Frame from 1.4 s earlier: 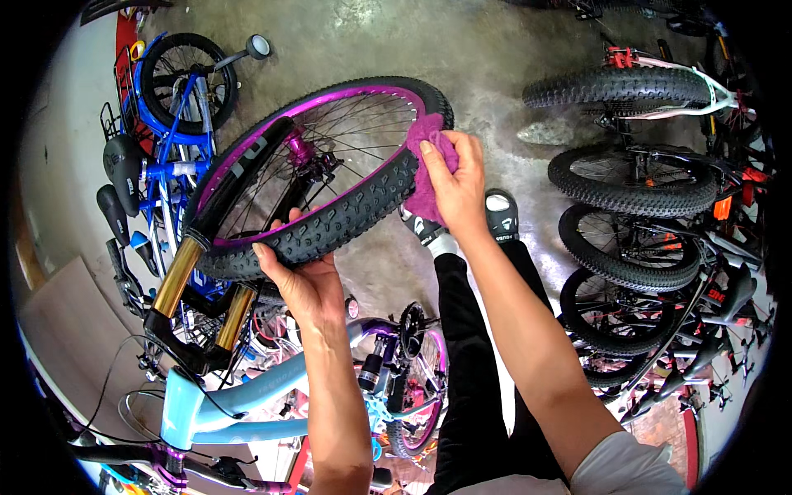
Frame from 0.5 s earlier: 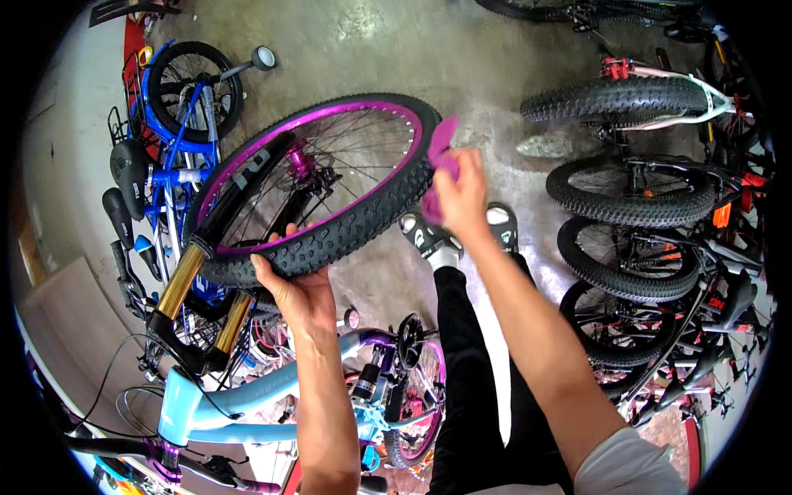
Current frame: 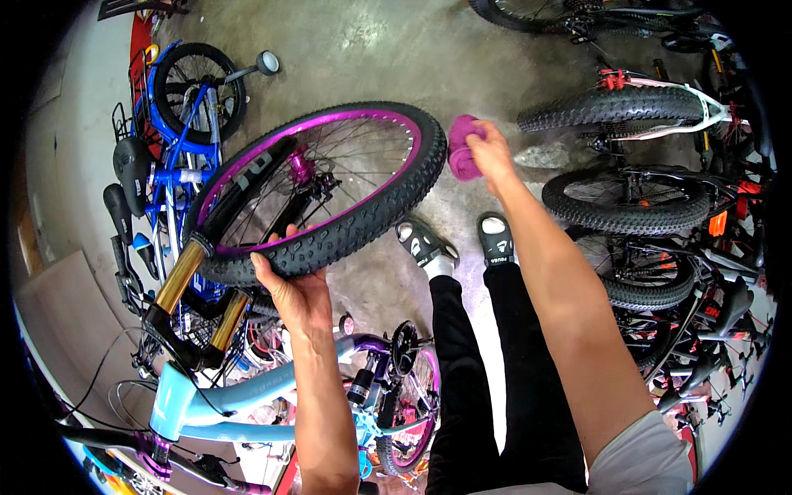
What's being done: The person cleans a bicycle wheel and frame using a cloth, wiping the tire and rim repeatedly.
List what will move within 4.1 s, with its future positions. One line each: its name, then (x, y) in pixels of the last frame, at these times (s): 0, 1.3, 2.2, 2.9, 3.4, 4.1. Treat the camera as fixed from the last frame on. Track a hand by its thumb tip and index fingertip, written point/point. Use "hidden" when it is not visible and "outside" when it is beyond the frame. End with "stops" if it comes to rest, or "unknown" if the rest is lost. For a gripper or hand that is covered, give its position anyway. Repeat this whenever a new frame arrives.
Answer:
purple cloth: (464, 147) (362, 316) (474, 257) (475, 252) (481, 256) (516, 268)
light blue bicycle with purple rims: (291, 204) (240, 264) (260, 229) (264, 224) (277, 220) (202, 302)
left hand: (249, 257)/(275, 236) (346, 319)/(351, 299) (250, 209)/(230, 201) (417, 222)/(412, 177) (415, 206)/(409, 175) (340, 353)/(285, 324)
right hand: (463, 136)/(465, 128) (383, 347)/(364, 307) (474, 260)/(474, 239) (480, 244)/(477, 233) (487, 251)/(485, 240) (520, 256)/(514, 237)

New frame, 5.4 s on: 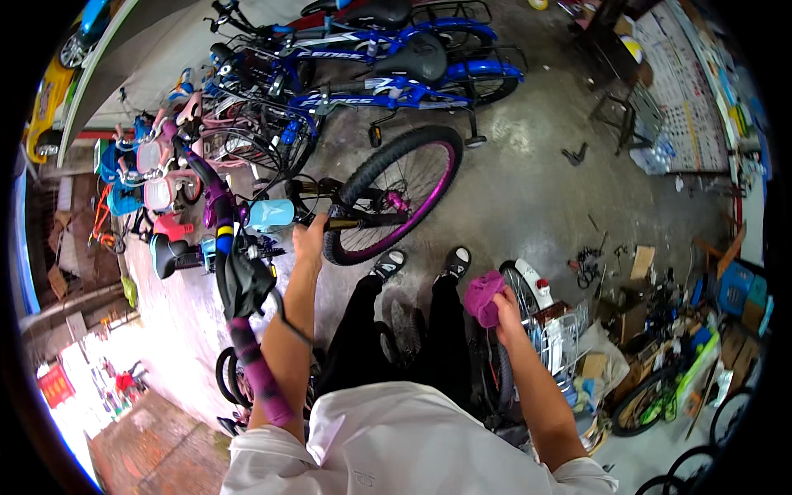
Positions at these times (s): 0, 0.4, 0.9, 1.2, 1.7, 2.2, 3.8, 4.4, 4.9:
purple cloth: (484, 297) (502, 274) (472, 247) (387, 187) (466, 171) (487, 188) (462, 187) (472, 182) (474, 207)
light blue bicycle with purple rims: (346, 210) (349, 214) (365, 204) (375, 204) (371, 202) (410, 194) (405, 196) (407, 195) (433, 209)
left hand: (329, 215)/(323, 224) (323, 236)/(318, 239) (370, 225)/(364, 196) (364, 180)/(366, 169) (413, 195)/(402, 179) (394, 204)/(385, 187) (381, 202)/(369, 187) (374, 202)/(362, 187) (453, 223)/(445, 198)
right hand: (494, 290)/(492, 282) (507, 267)/(505, 260) (471, 254)/(476, 241) (398, 203)/(398, 187) (470, 174)/(475, 167) (491, 191)/(496, 187) (467, 181)/(471, 179) (477, 177)/(473, 177) (482, 202)/(479, 200)

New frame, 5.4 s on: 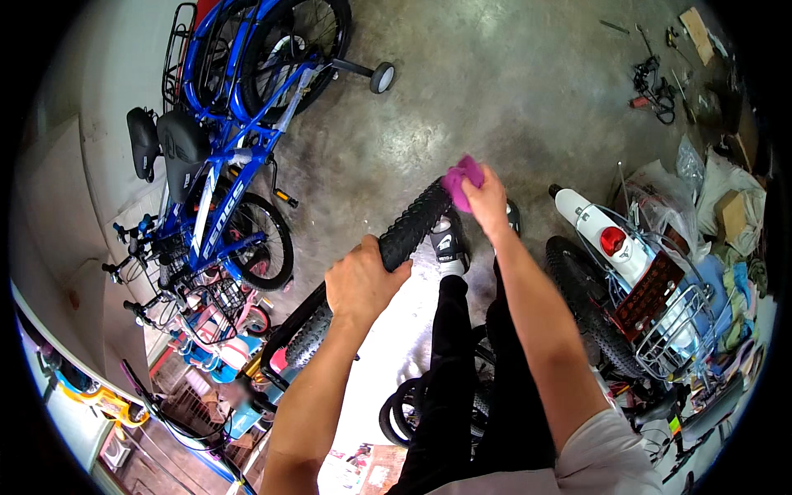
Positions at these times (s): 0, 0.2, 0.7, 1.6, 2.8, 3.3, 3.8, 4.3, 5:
purple cloth: (462, 182) (458, 171) (437, 180) (462, 191) (416, 246) (384, 278) (384, 258) (412, 272) (466, 123)
light blue bicycle with purple rims: (353, 285) (348, 286) (346, 286) (356, 286) (358, 268) (339, 291) (360, 276) (351, 268) (359, 263)
left hand: (401, 266)/(367, 260) (399, 264)/(364, 259) (398, 266)/(363, 262) (403, 280)/(371, 257) (382, 239)/(370, 261) (332, 334)/(329, 313) (309, 372)/(298, 315) (340, 321)/(320, 282) (334, 320)/(315, 291)
right hand: (452, 183)/(459, 175) (462, 169)/(461, 164) (438, 179)/(443, 170) (462, 178)/(461, 179) (390, 225)/(396, 220) (364, 245)/(364, 233) (392, 254)/(388, 235) (405, 265)/(416, 240) (462, 133)/(463, 129)

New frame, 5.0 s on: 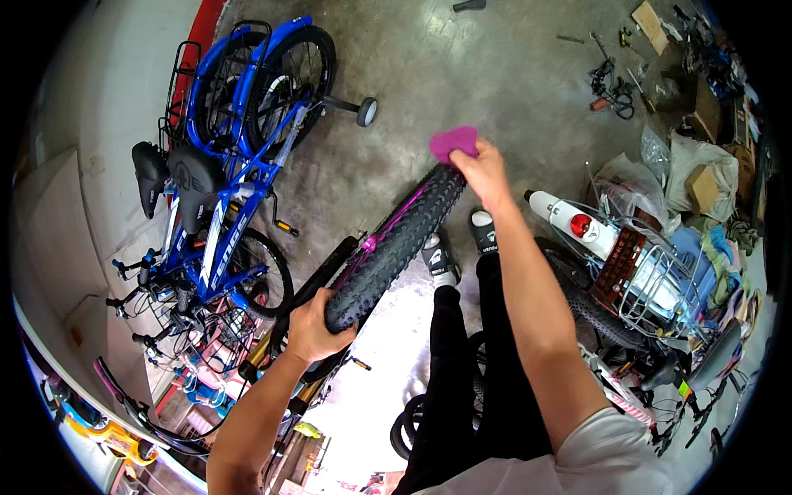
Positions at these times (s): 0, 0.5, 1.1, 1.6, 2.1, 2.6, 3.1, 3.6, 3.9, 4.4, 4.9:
purple cloth: (453, 145) (424, 198) (457, 219) (340, 285) (420, 186) (361, 283) (444, 300) (486, 258) (495, 182) (437, 175) (437, 158)
light blue bicycle with purple rims: (371, 272) (366, 282) (354, 284) (332, 297) (333, 299) (329, 320) (343, 291) (377, 256) (369, 260) (361, 261) (371, 256)
left hand: (353, 326)/(333, 301) (356, 323)/(337, 295) (357, 313)/(335, 277) (361, 308)/(341, 277) (366, 299)/(354, 252) (297, 240)/(360, 251) (366, 211)/(363, 206) (423, 198)/(390, 176) (416, 236)/(389, 209) (407, 243)/(380, 211) (416, 243)/(392, 210)
right hand: (450, 154)/(451, 150) (423, 215)/(432, 196) (455, 224)/(461, 200) (350, 311)/(334, 295) (436, 216)/(440, 183) (366, 331)/(344, 323) (447, 305)/(443, 291) (495, 251)/(492, 237) (497, 180)/(498, 168) (440, 194)/(437, 182) (450, 169)/(439, 157)

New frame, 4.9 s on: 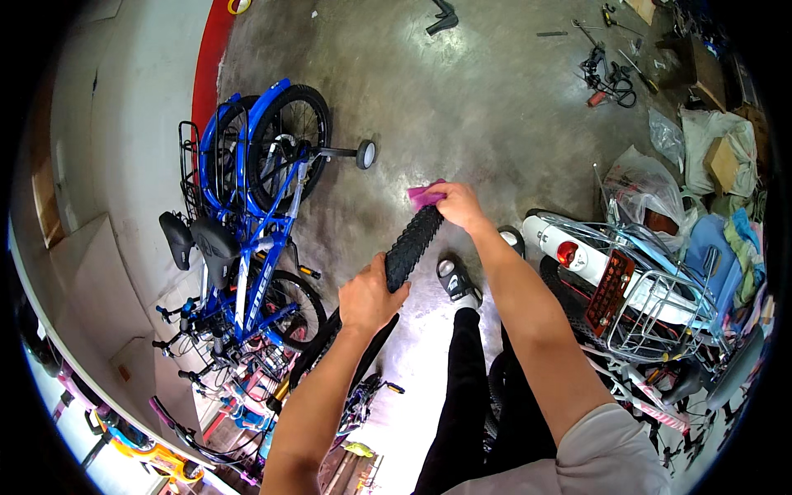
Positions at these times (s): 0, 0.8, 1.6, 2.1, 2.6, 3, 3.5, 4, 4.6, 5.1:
purple cloth: (426, 196) (464, 229) (456, 282) (383, 358) (460, 174) (423, 196) (351, 273) (338, 285) (429, 209) (419, 198)
light blue bicycle with purple rims: (365, 303) (363, 314) (358, 343) (363, 336) (356, 326) (360, 326) (356, 325) (355, 329) (358, 330) (363, 330)
left hand: (405, 287)/(380, 259) (407, 289)/(384, 266) (433, 320)/(412, 299) (367, 370)/(336, 342) (349, 362)/(327, 349) (351, 368)/(328, 354) stops
right hand: (440, 205)/(428, 194) (472, 218)/(461, 220) (452, 229)/(434, 248) (367, 335)/(379, 313) (464, 170)/(459, 173) (428, 197)/(427, 190) (360, 296)/(355, 297) (348, 315)/(336, 297) (417, 189)/(426, 186) (408, 201)/(423, 194)

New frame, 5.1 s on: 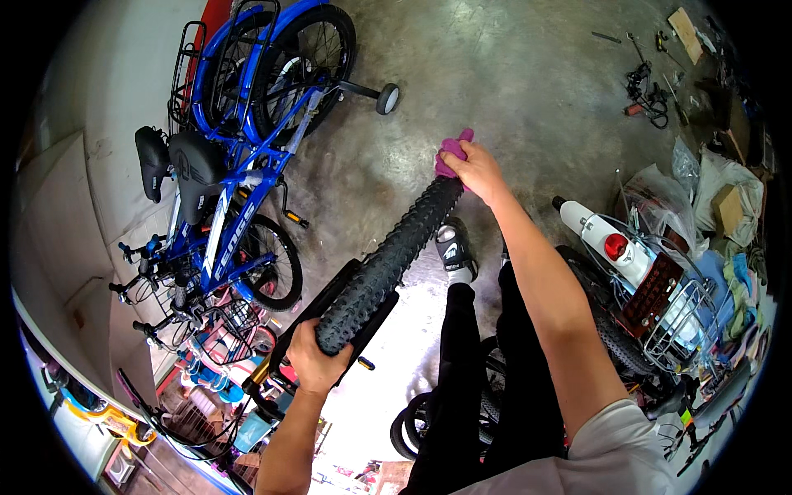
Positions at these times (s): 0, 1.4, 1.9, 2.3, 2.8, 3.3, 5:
purple cloth: (452, 155) (472, 178) (361, 290) (479, 184) (466, 269) (501, 263) (346, 292)
light blue bicycle with purple rims: (363, 295) (362, 296) (362, 291) (363, 292) (357, 286) (367, 289) (327, 330)
left hand: (343, 343)/(318, 323) (343, 346)/(317, 326) (342, 340)/(316, 324) (342, 345)/(317, 325) (338, 344)/(310, 319) (364, 325)/(319, 269) (346, 348)/(320, 330)
right hand: (441, 154)/(455, 152) (467, 191)/(469, 155) (353, 340)/(348, 332) (479, 173)/(480, 166) (462, 256)/(464, 257) (503, 248)/(501, 249) (328, 345)/(321, 332)

